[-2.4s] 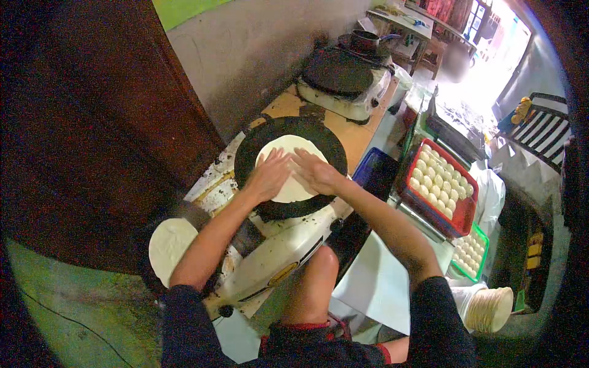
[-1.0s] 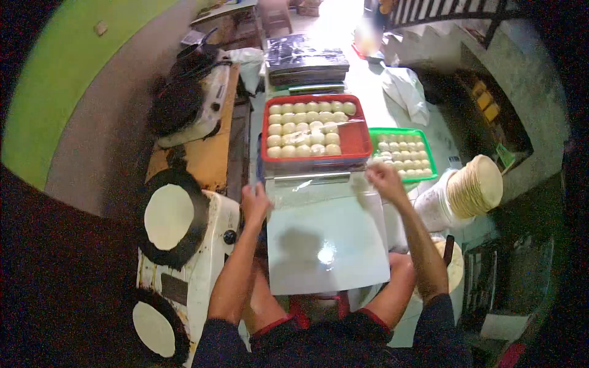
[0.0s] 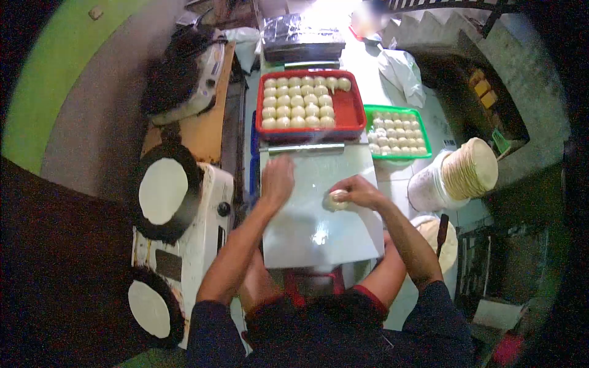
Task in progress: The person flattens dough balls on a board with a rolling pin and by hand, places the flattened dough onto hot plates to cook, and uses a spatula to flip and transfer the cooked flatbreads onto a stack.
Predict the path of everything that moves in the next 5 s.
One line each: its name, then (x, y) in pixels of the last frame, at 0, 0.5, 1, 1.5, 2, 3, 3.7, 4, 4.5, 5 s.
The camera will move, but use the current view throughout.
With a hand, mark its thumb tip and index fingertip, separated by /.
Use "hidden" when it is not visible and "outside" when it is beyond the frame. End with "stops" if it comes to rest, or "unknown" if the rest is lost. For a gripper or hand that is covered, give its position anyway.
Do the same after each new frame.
steel rolling pin: (306, 148) (306, 148) (306, 148) (314, 213) (317, 194) (323, 197) (330, 208) (328, 199) (313, 150) (313, 150)
long dark spatula: (442, 236) (442, 236) (442, 236) (442, 236) (442, 236) (442, 236) (442, 236) (442, 236) (442, 236) (438, 249)
clear plastic sheet: (318, 156) (313, 162) (334, 207) (322, 211) stops
piece of pale dough: (338, 197) (315, 206) (324, 205) stops
left hand: (290, 164)/(289, 165) (317, 160)/(315, 156) (323, 250)/(323, 246) (311, 263)/(317, 257) (313, 264)/(318, 261) (311, 265)/(315, 256) (311, 263)/(316, 256) (313, 263)/(319, 259) (333, 206)/(325, 183) (306, 202)/(295, 188)
right hand: (334, 200)/(331, 194) (294, 209)/(305, 183) (379, 163)/(379, 151) (306, 223)/(298, 206) (306, 204)/(303, 191) (319, 192)/(323, 183) (314, 224)/(308, 212) (329, 216)/(321, 198) (353, 168)/(364, 148) (429, 284)/(442, 278)

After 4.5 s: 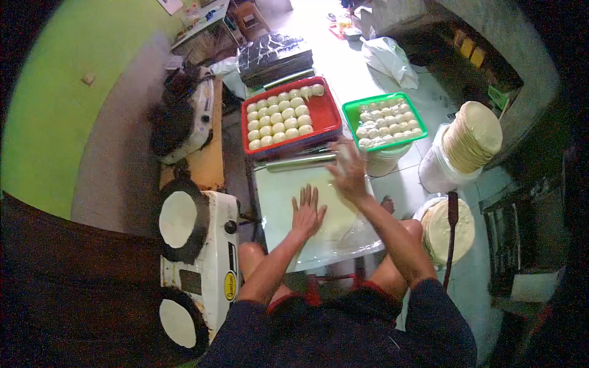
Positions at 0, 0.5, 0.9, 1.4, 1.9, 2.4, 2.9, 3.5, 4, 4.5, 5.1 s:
long dark spatula: (452, 237) (452, 230) (428, 204) (195, 339) (182, 337) (198, 322) (186, 309) (362, 244) (468, 271) (464, 236) (445, 229)
round flatbread: (178, 323) (178, 323) (178, 323) (178, 323) (167, 335) (162, 341) (173, 324) (337, 210) (453, 235) (443, 231) (443, 231)
left hand: (325, 207)/(314, 188) (295, 208)/(284, 197) (235, 230)/(238, 220) (232, 291)/(240, 287) (238, 323)/(242, 319) (178, 331)/(178, 324) (170, 308)/(161, 298) (273, 250)/(275, 242) (436, 235)/(435, 240) (428, 270)/(440, 254) (314, 241)/(314, 231)
right hand: (327, 168)/(332, 146) (449, 269)/(462, 261) (435, 255)/(441, 243) (221, 331)/(205, 329) (189, 336)/(183, 332) (211, 313)/(203, 313) (195, 306)/(194, 306) (391, 272)/(383, 255) (469, 282)/(469, 272) (465, 267)/(464, 267) (424, 258)/(426, 255)

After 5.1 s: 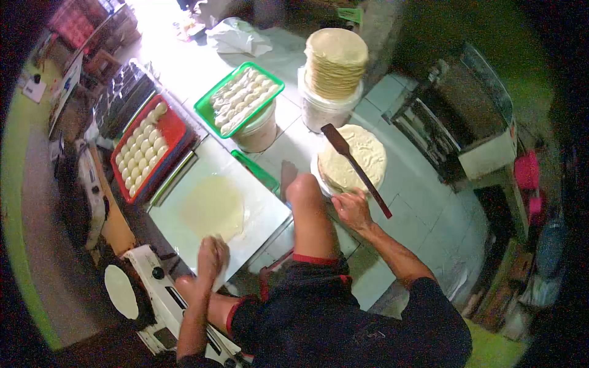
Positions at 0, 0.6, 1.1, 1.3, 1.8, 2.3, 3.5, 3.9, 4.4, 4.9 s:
clear plastic sheet: (216, 212) (136, 161) (148, 158) (148, 158) (148, 158) (148, 158) (148, 158) (148, 158) (159, 174) (182, 203)
piece of pale dough: (213, 208) (213, 208) (218, 213) (212, 210) (209, 257) outside outside stops
left hand: (221, 246)/(215, 237) (132, 176)/(123, 168) (188, 214)/(181, 209) (185, 214)/(188, 216) (197, 255)/(214, 256) outside outside (163, 342)/(149, 337) (133, 221)/(140, 226) (167, 234)/(146, 234)
right hand: (333, 202)/(334, 197) (187, 188)/(188, 187) (202, 195)/(200, 190) (189, 190)/(192, 197) (184, 248)/(174, 255) outside outside (157, 312)/(158, 306) (170, 132)/(172, 127) (122, 188)/(115, 174)

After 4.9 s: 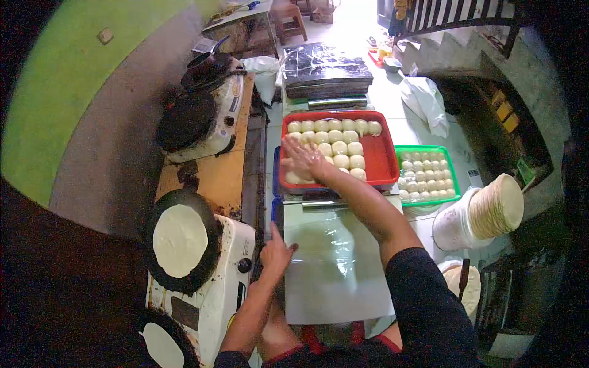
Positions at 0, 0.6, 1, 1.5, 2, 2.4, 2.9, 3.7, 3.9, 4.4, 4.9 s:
steel rolling pin: (329, 202) (329, 202) (329, 202) (329, 202) (329, 202) (329, 202) (338, 214) (341, 272) (343, 264) (346, 260) (352, 262)
clear plastic sheet: (331, 230) (353, 242) (352, 249) (357, 225) (356, 259) (352, 279) stops
piece of pale dough: (358, 174) (358, 175) (356, 192) (341, 273) (346, 272) (353, 268) stops
left hand: (296, 247)/(270, 225) (324, 244)/(318, 223) (325, 235)/(319, 231) (343, 221)/(336, 215) (333, 259)/(323, 255) (325, 297)/(321, 294) (329, 320)/(341, 310) (332, 323)/(347, 316) (329, 323)/(344, 315) stops
right hand: (284, 162)/(284, 140) (350, 177)/(363, 173) (350, 202)/(354, 191) (318, 275)/(329, 248) (334, 286)/(344, 261) (385, 256)/(384, 242) (335, 220)/(324, 202) (337, 280)/(332, 264) (337, 273)/(335, 255) (335, 267)/(344, 244) (341, 271)/(342, 251)

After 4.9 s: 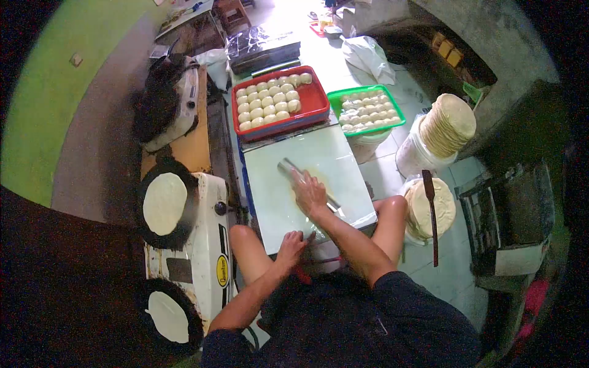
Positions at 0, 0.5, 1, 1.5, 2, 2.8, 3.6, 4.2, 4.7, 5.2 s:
steel rolling pin: (309, 185) (305, 177) (314, 187) (310, 179) (286, 141) stops
long dark spatula: (433, 216) (433, 216) (433, 216) (433, 216) (433, 216) (405, 181) (181, 212) (207, 205) (217, 170) (220, 179)
round flatbread: (165, 203) (165, 203) (165, 203) (165, 203) (165, 203) (165, 203) (149, 213) (139, 227) (158, 206) (180, 185)
left hand: (301, 245)/(314, 234) (303, 245)/(315, 232) (301, 244)/(314, 232) (303, 245)/(316, 233) (318, 203)/(323, 185) (313, 188)/(307, 169) (240, 242)/(221, 228) (169, 221)/(170, 218) (164, 225)/(158, 183) (168, 216)/(159, 207)
right hand: (298, 189)/(294, 171) (297, 175)/(297, 156) (301, 199)/(296, 194) (313, 185)/(298, 174) (333, 142)/(337, 120) (421, 223)/(423, 212) (183, 218)/(174, 214) (226, 205)/(215, 202) (238, 161)/(229, 156) (225, 187)/(215, 178)

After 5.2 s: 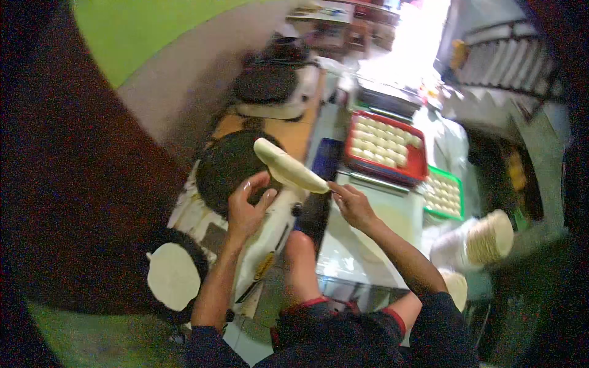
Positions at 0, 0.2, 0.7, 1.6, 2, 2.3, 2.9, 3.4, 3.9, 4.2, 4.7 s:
long dark spatula: (324, 185) (442, 246) (458, 324) (451, 298) (451, 300) (451, 300) (451, 300) (451, 300) (451, 300) hidden hidden
clear plastic sheet: (373, 239) (373, 239) (373, 239) (373, 239) (374, 236) (384, 225) (385, 152) stops
round flatbread: (289, 167) (431, 208) (464, 297) (438, 299) (438, 299) (438, 299) (438, 299) (438, 299) (438, 299) (438, 299) hidden
piece of pale dough: (384, 230) (384, 230) (384, 230) (384, 230) (384, 230) (384, 230) (381, 233) (384, 235) (383, 252) (303, 199) (243, 170)
left hand: (275, 192)/(265, 176) (382, 233)/(381, 225) (456, 288)/(450, 293) (445, 308)/(455, 297) (363, 263)/(370, 254) (390, 199)/(390, 189) (373, 213)/(372, 204) (371, 214)/(367, 219) (375, 247)/(375, 255) (284, 186)/(282, 188) (225, 208)/(236, 205)
right hand: (336, 198)/(331, 184) (447, 257)/(450, 245) (459, 331)/(461, 327) (443, 324)/(442, 326) (446, 303)/(451, 300) (426, 255)/(424, 254) (382, 207)/(379, 203) (400, 212)/(389, 214) (403, 236)/(380, 221) (325, 172)/(303, 152) (283, 182)/(274, 183)

